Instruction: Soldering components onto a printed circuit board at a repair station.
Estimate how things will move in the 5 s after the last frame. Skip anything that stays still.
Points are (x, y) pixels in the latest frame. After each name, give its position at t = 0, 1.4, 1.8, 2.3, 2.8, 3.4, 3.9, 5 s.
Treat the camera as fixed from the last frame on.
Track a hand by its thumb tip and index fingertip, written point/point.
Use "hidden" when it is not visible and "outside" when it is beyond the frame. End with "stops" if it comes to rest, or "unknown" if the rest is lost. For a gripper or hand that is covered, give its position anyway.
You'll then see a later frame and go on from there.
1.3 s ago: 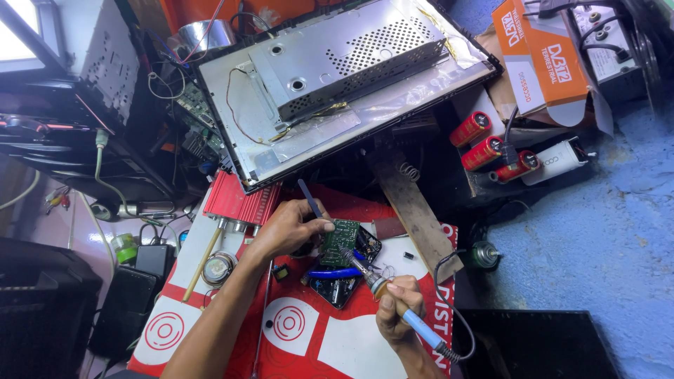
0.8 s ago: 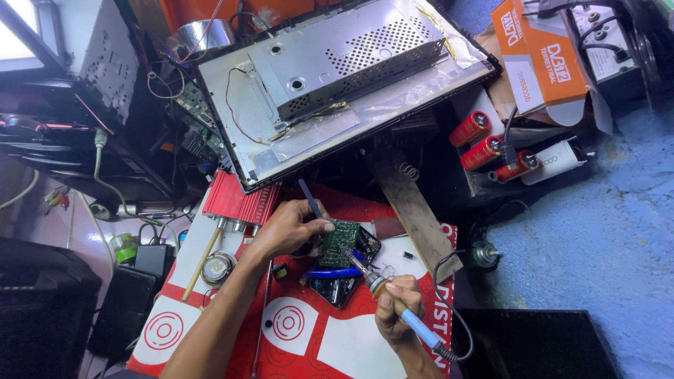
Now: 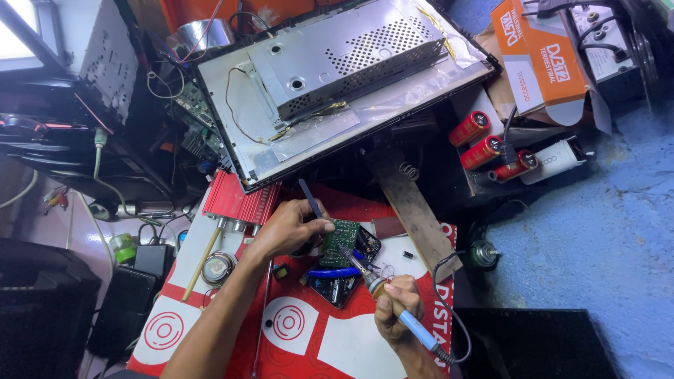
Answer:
blue-handled soldering iron: (396, 306) (373, 315) stops
right hand: (385, 297)/(388, 291) (361, 302)/(367, 301) stops

